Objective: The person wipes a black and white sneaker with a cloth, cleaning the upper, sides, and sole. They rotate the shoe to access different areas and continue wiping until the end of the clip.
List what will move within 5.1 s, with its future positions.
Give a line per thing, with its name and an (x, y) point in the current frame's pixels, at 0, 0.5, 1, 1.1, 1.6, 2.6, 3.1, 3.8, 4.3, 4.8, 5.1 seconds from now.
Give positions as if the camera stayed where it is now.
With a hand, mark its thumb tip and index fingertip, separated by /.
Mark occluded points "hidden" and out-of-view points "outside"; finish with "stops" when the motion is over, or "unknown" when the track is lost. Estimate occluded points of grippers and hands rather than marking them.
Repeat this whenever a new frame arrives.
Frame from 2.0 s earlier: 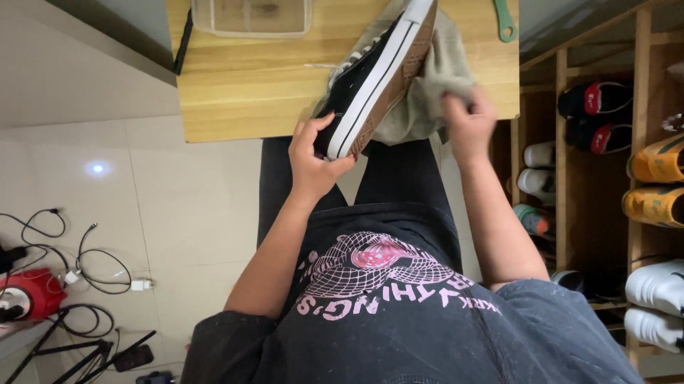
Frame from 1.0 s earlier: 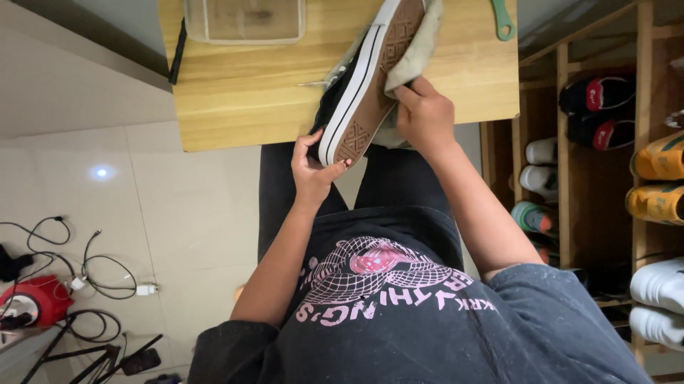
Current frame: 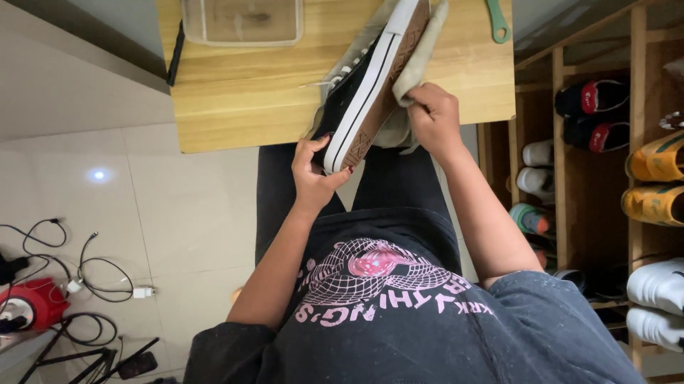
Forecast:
grey-beige cloth: (414, 70) (411, 81) (408, 86) (410, 85) (417, 85) (420, 81) (418, 83) (417, 88) (414, 88) (435, 97) (429, 82)
left hand: (350, 168)/(326, 141) (351, 165)/(325, 137) (353, 165)/(333, 130) (354, 165)/(334, 130) (353, 167)/(338, 132) (352, 166)/(337, 131) (352, 164)/(335, 130) (354, 161)/(329, 125) (352, 156)/(323, 119) (351, 157)/(322, 120) (359, 138)/(327, 108)
right hand: (414, 98)/(401, 100) (418, 117)/(401, 116) (411, 119)/(395, 118) (414, 118)/(399, 118) (420, 116)/(405, 120) (416, 123)/(403, 124) (419, 115)/(407, 118) (424, 114)/(411, 115) (413, 116)/(412, 120) (477, 99)/(467, 86) (448, 72)/(456, 55)

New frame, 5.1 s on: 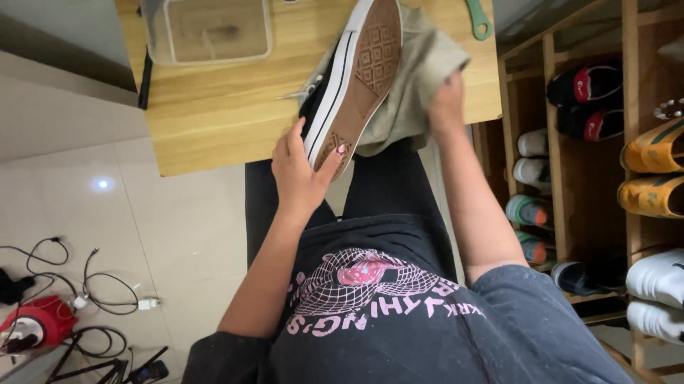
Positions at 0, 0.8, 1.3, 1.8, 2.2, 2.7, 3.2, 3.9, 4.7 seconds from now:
black and white sneaker: (354, 85) (350, 90) (341, 106) (335, 108) (341, 92) (336, 96) (350, 93) stops
grey-beige cloth: (413, 82) (412, 81) (409, 78) (395, 94) (402, 93) (403, 74) (429, 78) (411, 95) (412, 92)
left hand: (338, 150)/(304, 120) (327, 155)/(304, 122) (310, 162)/(291, 126) (313, 159)/(294, 120) (338, 116)/(316, 73) (375, 105)/(372, 56) (371, 107)/(368, 53) (376, 121)/(369, 54) (358, 129)/(364, 52)
right hand: (431, 71)/(439, 52) (444, 52)/(435, 37) (444, 53)/(423, 35) (394, 14)/(384, 19) (433, 19)/(419, 35) (405, 66)/(428, 27) (468, 45)/(467, 44) (440, 71)/(433, 35) (446, 48)/(441, 59)

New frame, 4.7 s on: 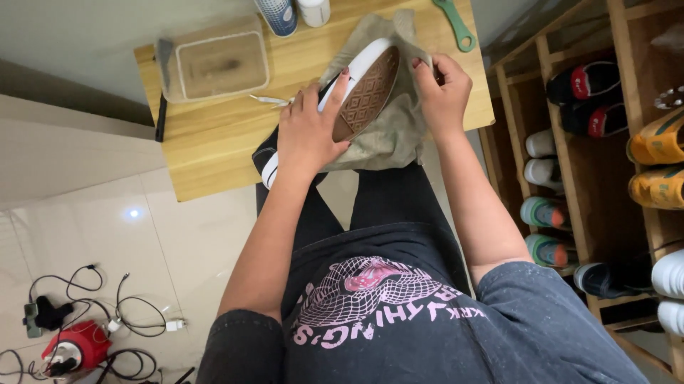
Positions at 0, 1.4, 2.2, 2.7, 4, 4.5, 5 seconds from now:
right hand: (422, 64)/(418, 73) (404, 62)/(399, 60) (400, 79)/(393, 76) (408, 70)/(401, 63) (404, 63)/(397, 65) (414, 67)/(427, 79) (408, 69)/(412, 80)

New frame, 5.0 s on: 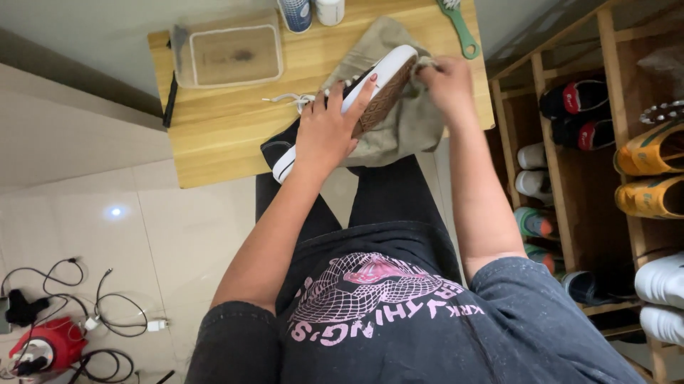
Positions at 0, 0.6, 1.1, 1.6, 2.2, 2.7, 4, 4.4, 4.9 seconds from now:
right hand: (420, 71)/(424, 81) (423, 67)/(434, 74) (445, 72)/(439, 70) (421, 78)/(412, 74) (426, 66)/(422, 52) (432, 73)/(426, 61) (428, 81)/(414, 73) (428, 75)/(416, 64) (433, 85)/(428, 79)

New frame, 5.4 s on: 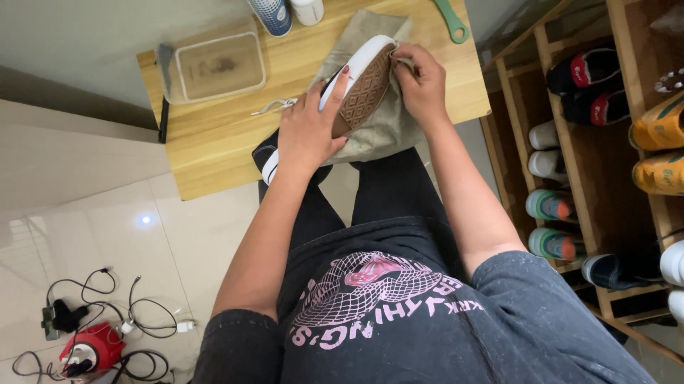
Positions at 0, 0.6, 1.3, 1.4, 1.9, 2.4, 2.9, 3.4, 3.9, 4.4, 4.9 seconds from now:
right hand: (400, 63)/(395, 53) (408, 59)/(392, 53) (408, 59)/(390, 56) (407, 59)/(390, 57) (413, 67)/(404, 59) (410, 59)/(396, 50) (414, 67)/(403, 63) (411, 60)/(405, 55) (415, 59)/(412, 53) (421, 44)/(420, 41) (410, 51)/(428, 30)

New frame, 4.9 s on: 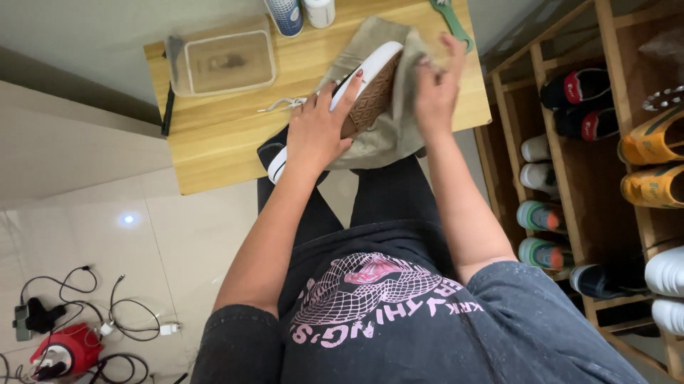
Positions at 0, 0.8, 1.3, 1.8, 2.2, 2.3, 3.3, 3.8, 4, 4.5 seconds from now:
grey-beige cloth: (400, 103) (392, 108) (389, 111) (392, 110) (408, 104) (405, 106) (372, 103) (374, 97) (372, 98) (391, 118)
left hand: (352, 142)/(356, 77) (351, 141)/(359, 78) (351, 143)/(359, 80) (351, 142)/(359, 80) (350, 144)/(357, 78) (351, 143)/(360, 80) (343, 136)/(354, 78) (343, 122)/(354, 78) (342, 127)/(354, 78) (350, 139)/(353, 77)
right hand: (422, 58)/(440, 39) (411, 83)/(420, 48) (412, 79)/(423, 41) (416, 78)/(438, 31) (445, 84)/(473, 36) (430, 86)/(458, 34) (368, 122)/(377, 105) (361, 125)/(355, 107) (368, 125)/(364, 118) (396, 128)/(400, 114)

